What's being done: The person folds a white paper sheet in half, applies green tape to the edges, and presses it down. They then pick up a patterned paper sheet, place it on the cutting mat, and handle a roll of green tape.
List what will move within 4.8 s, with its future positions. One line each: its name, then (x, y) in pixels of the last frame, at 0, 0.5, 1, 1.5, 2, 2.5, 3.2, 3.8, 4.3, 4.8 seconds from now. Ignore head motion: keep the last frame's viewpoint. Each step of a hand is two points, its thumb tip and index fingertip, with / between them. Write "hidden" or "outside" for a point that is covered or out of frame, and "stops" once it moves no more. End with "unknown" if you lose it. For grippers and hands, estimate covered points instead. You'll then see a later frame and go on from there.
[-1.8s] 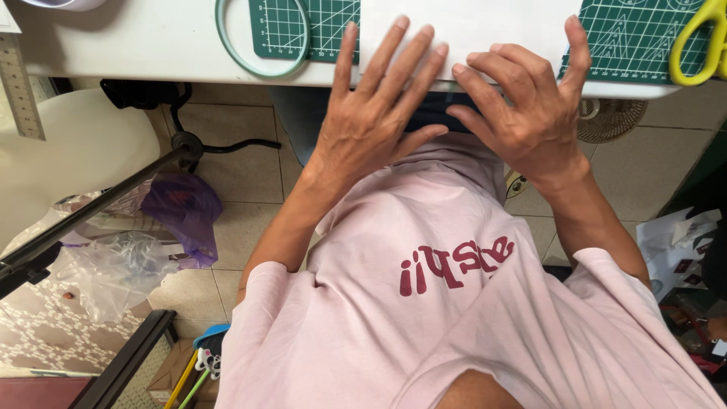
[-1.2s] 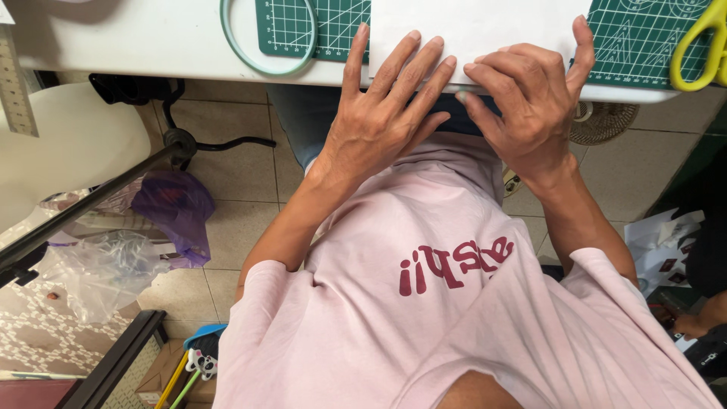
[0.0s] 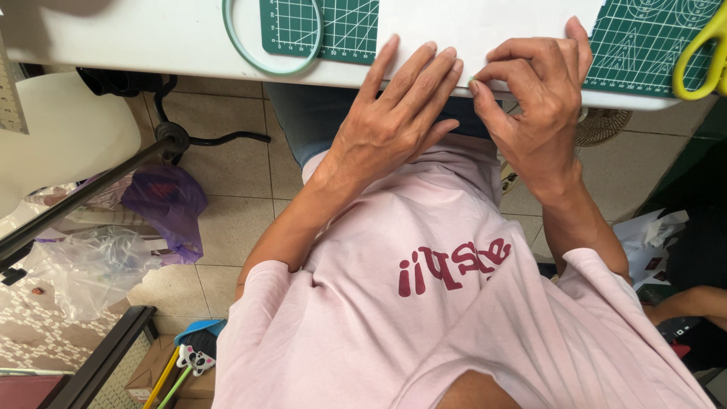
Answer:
white paper sheet with green tape and strips on one side: (488, 32) (487, 30) (488, 30) (486, 29) (485, 27) (488, 26) (500, 7) outside stops
left hand: (454, 123)/(455, 68) (454, 123)/(461, 67) (458, 138)/(467, 85) (459, 141)/(463, 87) (460, 143)/(462, 82) (460, 129)/(451, 64) (400, 116)/(360, 14) (420, 136)/(392, 52) (417, 140)/(396, 51) (417, 145)/(397, 54)
right hand: (472, 84)/(482, 83) (474, 85)/(484, 84) (476, 85)/(487, 84) (480, 81)/(491, 57) (490, 59)/(491, 55) (476, 111)/(490, 68) (461, 134)/(484, 62) (442, 108)/(443, 83) (414, 102)/(412, 77) (420, 94)/(424, 83)

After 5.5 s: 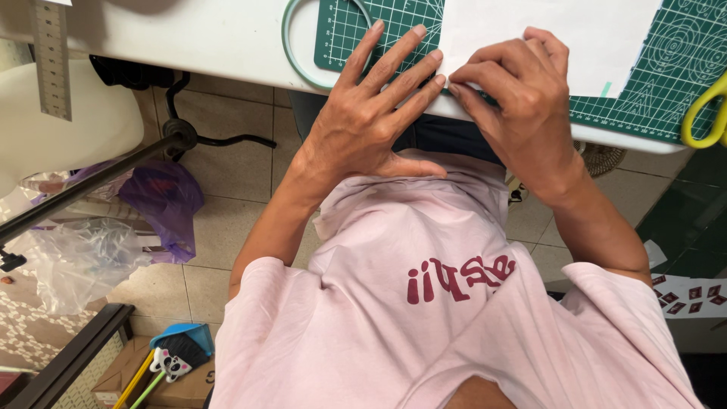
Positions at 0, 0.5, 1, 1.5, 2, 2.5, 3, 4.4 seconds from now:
white paper sheet with green tape and strips on one side: (548, 34) (543, 34) (541, 35) (540, 35) (539, 36) (543, 36) (542, 26) (484, 91)
left hand: (444, 178)/(440, 79) (443, 181)/(438, 80) (443, 181)/(435, 80) (441, 193)/(437, 89) (439, 194)/(438, 94) (453, 179)/(436, 97) (448, 182)/(442, 72) (491, 152)/(495, 152)
right hand: (461, 89)/(464, 86) (457, 84)/(462, 82) (456, 82)/(459, 83) (453, 84)/(456, 59) (448, 84)/(455, 59) (445, 63)/(454, 38) (607, 96)/(622, 74) (485, 189)/(491, 187)

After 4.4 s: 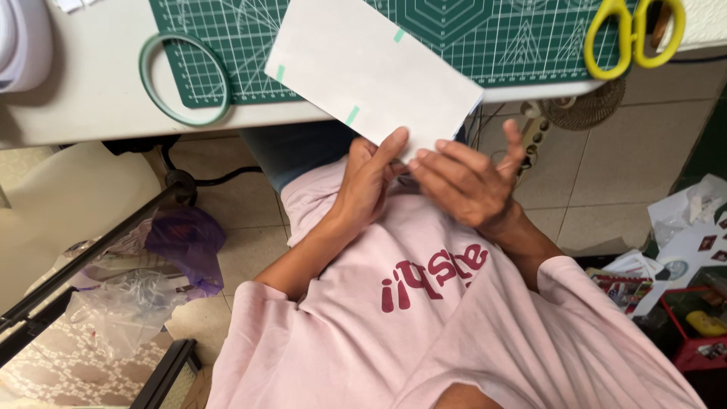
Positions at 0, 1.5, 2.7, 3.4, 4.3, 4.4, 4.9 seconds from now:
white paper sheet with green tape and strips on one side: (373, 75) (364, 92) (362, 95) (364, 97) (364, 96) (364, 96) (376, 79)
left hand: (399, 132)/(415, 130) (336, 155)/(398, 149) (407, 154)/(410, 150) (406, 156)/(411, 151) (409, 154)/(414, 150) (409, 156)/(415, 151) (350, 149)/(382, 148)
right hand: (407, 169)/(409, 166) (424, 149)/(426, 149) (427, 144)/(416, 149) (426, 150)/(421, 147) (427, 148)/(428, 149) (427, 149)/(426, 148) (437, 143)/(438, 144)

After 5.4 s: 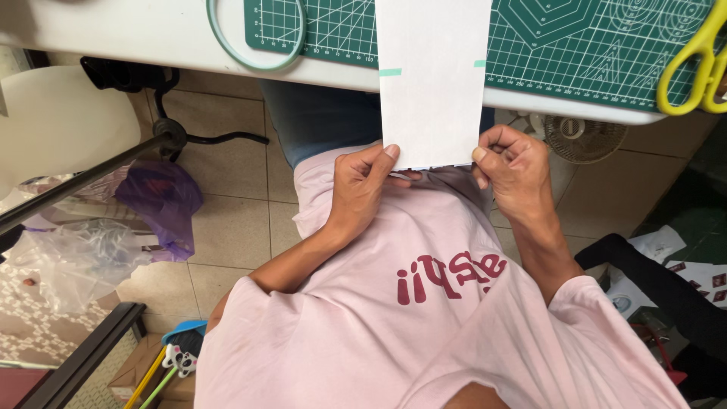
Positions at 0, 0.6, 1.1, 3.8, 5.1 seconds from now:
white paper sheet with green tape and strips on one side: (433, 70) (429, 66) (432, 66) (528, 1) (519, 5)
left hand: (394, 147)/(416, 153) (386, 131)/(411, 140) (355, 128)/(395, 124) (533, 8)/outside (506, 34)/(527, 25)
right hand: (475, 149)/(475, 152) (491, 141)/(514, 121) (479, 146)/(475, 150) (553, 78)/(567, 51) (538, 92)/(542, 67)

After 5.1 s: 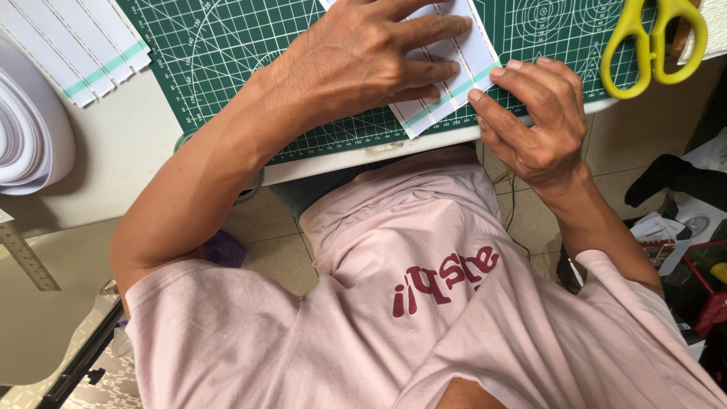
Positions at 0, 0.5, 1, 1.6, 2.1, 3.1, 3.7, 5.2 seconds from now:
white paper sheet with green tape and strips on one side: (425, 50) (424, 53) (424, 55) (419, 59) (420, 60) (424, 62) stops
left hand: (421, 83)/(437, 70) (421, 88)/(442, 74) (418, 92)/(443, 76) (414, 86)/(441, 74) (420, 84)/(432, 75) (416, 84)/(434, 77) (418, 102)/(435, 87) (401, 116)/(440, 85)
right hand: (477, 116)/(470, 97) (474, 115)/(474, 95) (465, 127)/(475, 89) (498, 87)/(500, 69) (475, 80)/(488, 83) (476, 83)/(493, 87) (456, 102)/(472, 108) (432, 115)/(449, 121)

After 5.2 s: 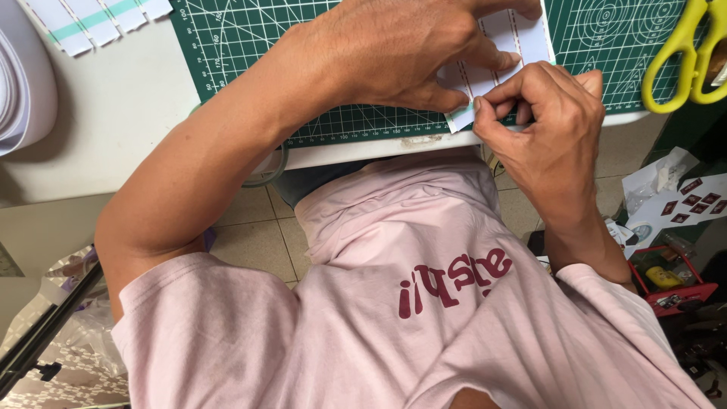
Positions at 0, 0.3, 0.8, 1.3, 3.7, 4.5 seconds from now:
white paper sheet with green tape and strips on one side: (488, 48) (488, 49) (489, 51) (493, 54) outside outside
left hand: (452, 103)/(504, 72) (457, 101)/(505, 71) (443, 109)/(511, 67) (449, 114)/(513, 70) outside (373, 134)/(411, 141)
right hand: (479, 104)/(499, 113) (475, 106)/(497, 115) (470, 115)/(486, 119) (452, 122)/(478, 135) (467, 128)/(490, 63) (452, 128)/(447, 112)

